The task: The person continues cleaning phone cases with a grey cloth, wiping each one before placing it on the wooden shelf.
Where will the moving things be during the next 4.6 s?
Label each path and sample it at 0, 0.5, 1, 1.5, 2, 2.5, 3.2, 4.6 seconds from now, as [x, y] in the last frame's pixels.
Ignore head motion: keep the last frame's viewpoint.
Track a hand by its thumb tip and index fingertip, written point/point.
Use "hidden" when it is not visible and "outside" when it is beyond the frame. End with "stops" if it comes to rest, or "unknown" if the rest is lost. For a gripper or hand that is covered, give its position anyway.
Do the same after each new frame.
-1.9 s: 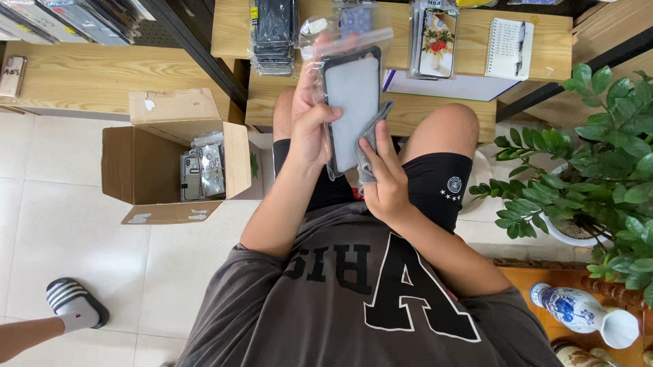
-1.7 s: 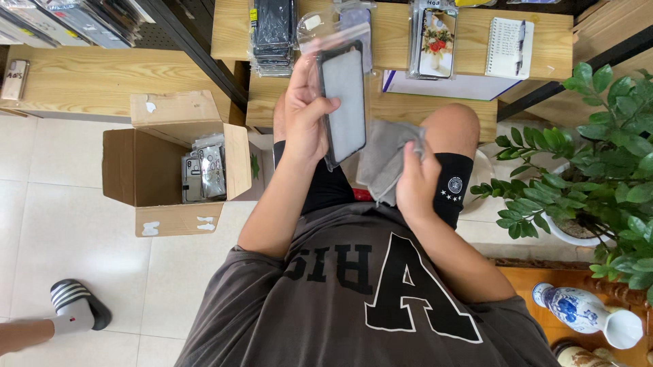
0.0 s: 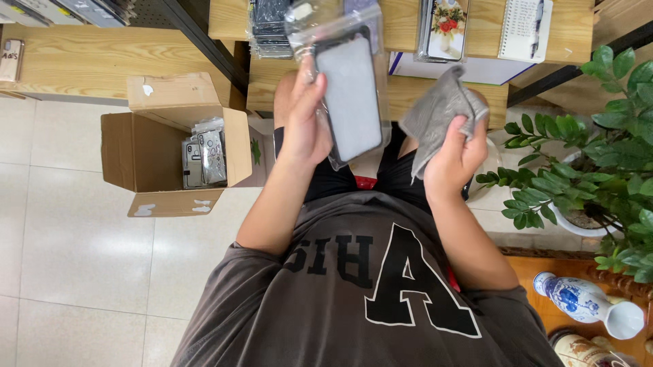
black daisy phone case in clear bag: [348, 95] [359, 132] [341, 84] [359, 117] [380, 124] [367, 134] [348, 86] [329, 67]
grey cleaning cloth: [439, 117] [380, 104] [370, 152] [378, 146] [414, 107] [399, 77] [355, 167] [381, 165]
left hand: [325, 81]/[327, 50] [334, 85]/[370, 65] [300, 47]/[319, 36] [352, 79]/[355, 81] [340, 122]/[366, 83] [332, 123]/[369, 100] [324, 99]/[329, 41] [293, 81]/[338, 34]
right hand: [458, 124]/[458, 107] [347, 158]/[333, 131] [375, 180]/[366, 166] [382, 176]/[374, 148] [399, 144]/[400, 108] [349, 133]/[362, 77] [365, 177]/[345, 161] [382, 157]/[375, 150]

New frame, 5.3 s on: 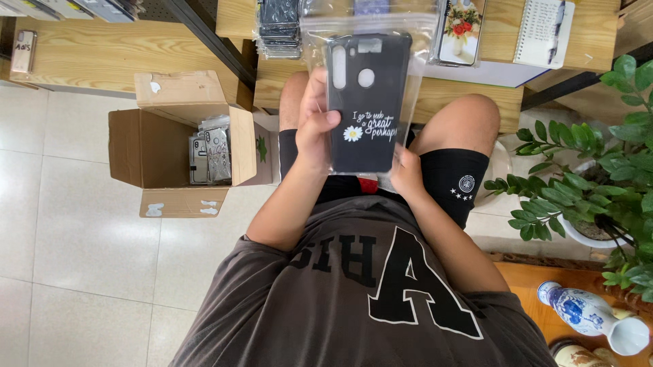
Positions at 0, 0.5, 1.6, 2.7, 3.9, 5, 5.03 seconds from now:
black daisy phone case in clear bag: [366, 103] [381, 86] [466, 27] [460, 28] stops
purple monogram phone case in clear bag: [370, 10] [370, 10] [370, 10] [370, 10] [362, 61] [381, 101] [380, 101]
grey cleaning cloth: [388, 179] [384, 170] [377, 155] [402, 138] [404, 137] [404, 165] [402, 163]
left hand: [338, 120]/[340, 93] [354, 84]/[357, 76] [461, 15]/outside [399, 130]/[391, 115] [359, 104]/[351, 87] [371, 163]/[365, 124] [371, 164]/[366, 124]
right hand: [388, 155]/[381, 153] [385, 156]/[393, 165] [381, 154]/[376, 156] [434, 121]/[432, 139] [399, 121]/[403, 123] [396, 153]/[408, 155] [394, 155]/[407, 156]

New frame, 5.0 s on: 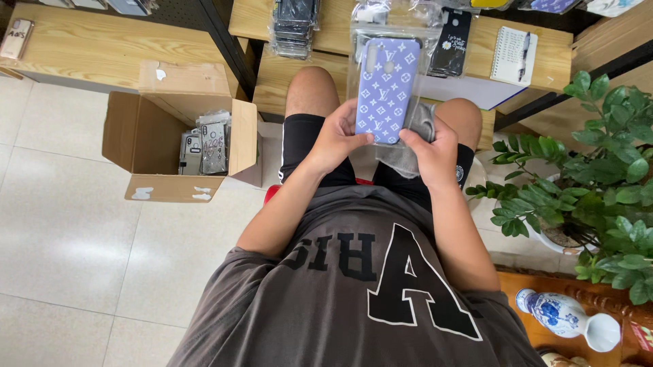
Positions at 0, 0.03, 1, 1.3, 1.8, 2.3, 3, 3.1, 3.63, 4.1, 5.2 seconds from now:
purple monogram phone case in clear bag: [387, 91] [386, 91] [378, 112] [387, 140] [389, 99] [354, 81] [377, 94] [371, 92] [362, 100] [376, 155] [370, 157]
grey cleaning cloth: [408, 146] [406, 145] [443, 106] [388, 102] [383, 129] [397, 142] [380, 134] [377, 144] [433, 130] [409, 123] [396, 115]
left hand: [377, 144]/[374, 108] [377, 145]/[374, 108] [360, 138]/[360, 87] [368, 163]/[383, 147] [325, 121]/[370, 82] [351, 109]/[336, 40] [322, 106]/[353, 66] [333, 105]/[347, 63] [355, 129]/[350, 64] [384, 157]/[396, 138] [379, 147]/[403, 117]
right hand: [401, 135]/[412, 137] [399, 137]/[411, 138] [421, 116]/[426, 107] [375, 130]/[381, 95] [352, 174]/[353, 126] [429, 142]/[413, 129] [352, 175]/[340, 144] [351, 184]/[339, 155] [454, 145]/[452, 117] [399, 181]/[387, 126] [401, 155]/[384, 108]

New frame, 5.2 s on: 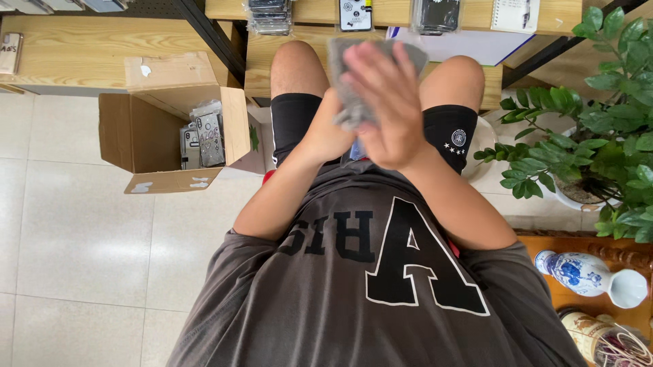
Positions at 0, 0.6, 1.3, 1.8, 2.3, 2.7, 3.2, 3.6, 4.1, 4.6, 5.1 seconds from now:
purple monogram phone case in clear bag: [359, 127] [362, 99] [351, 94] [327, 66] [349, 82] [357, 101] [349, 72] [311, 35] [339, 24] [346, 45] [369, 65]
grey cleaning cloth: [369, 76] [394, 50] [366, 53] [368, 102] [374, 78] [369, 72] [365, 119] [374, 104] [384, 92] [383, 104] [365, 74]
left hand: [363, 115]/[385, 80] [342, 72]/[354, 59] [338, 72]/[340, 35] [294, 43]/[297, 20] [325, 55]/[341, 33] [306, 64]/[367, 51] [331, 57]/[342, 51] [269, 27]/[275, 10] [306, 35]/[304, 11] [309, 43]/[364, 18] [349, 79]/[389, 66]
right hand: [379, 120]/[357, 70] [397, 80]/[410, 32] [371, 86]/[372, 46] [373, 126]/[371, 100] [384, 101]/[381, 57] [336, 111]/[327, 65] [337, 150]/[323, 134] [379, 110]/[373, 98] [401, 70]/[392, 61] [395, 113]/[390, 91] [347, 125]/[336, 79]

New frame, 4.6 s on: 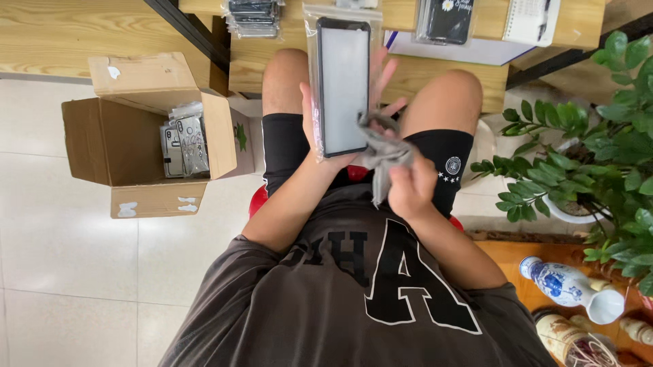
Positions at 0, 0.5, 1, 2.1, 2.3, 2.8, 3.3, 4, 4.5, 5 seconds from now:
purple monogram phone case in clear bag: [344, 88] [369, 107] [373, 163] [367, 159] [350, 143] [330, 128] [336, 136] [306, 134] [290, 123] [224, 35]
grey cleaning cloth: [384, 155] [366, 135] [389, 74] [426, 88] [454, 90] [432, 120] [445, 124] [399, 105] [390, 111] hidden
left hand: [302, 91]/[365, 52] [347, 122]/[391, 107] [366, 188]/[368, 122] [358, 185]/[366, 118] [337, 168]/[347, 88] [306, 138]/[330, 106] [309, 134]/[348, 99] [275, 162]/[275, 82] [252, 136]/[278, 98] [207, 93]/[173, 36]
right hand: [396, 165]/[391, 142] [344, 193]/[332, 140] [425, 72]/[401, 84] [466, 87]/[438, 66] [511, 93]/[480, 46] [497, 103]/[465, 58] [518, 92]/[492, 51] [426, 103]/[418, 103] [407, 137]/[405, 97] unknown

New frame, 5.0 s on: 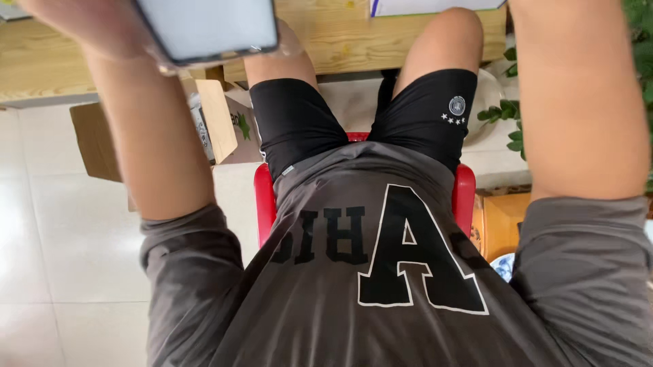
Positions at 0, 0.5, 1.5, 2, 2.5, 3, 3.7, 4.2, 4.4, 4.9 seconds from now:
purple monogram phone case in clear bag: [209, 15] outside [342, 124] [341, 133] [339, 115] [299, 70] [268, 85] [339, 118] [354, 118] [347, 93]
grey cleaning cloth: hidden hidden [380, 68] [336, 73] [373, 28] [325, 121] [358, 122] [400, 92] [389, 62] [355, 75]
left hand: [200, 72]/[164, 24] outside/[156, 21] [340, 138]/[330, 88] [353, 132]/[354, 102] [328, 108]/[316, 34] [263, 50]/outside [248, 49]/outside [338, 61]/[362, 44] [358, 76]/[367, 55] [297, 73]/[354, 54]

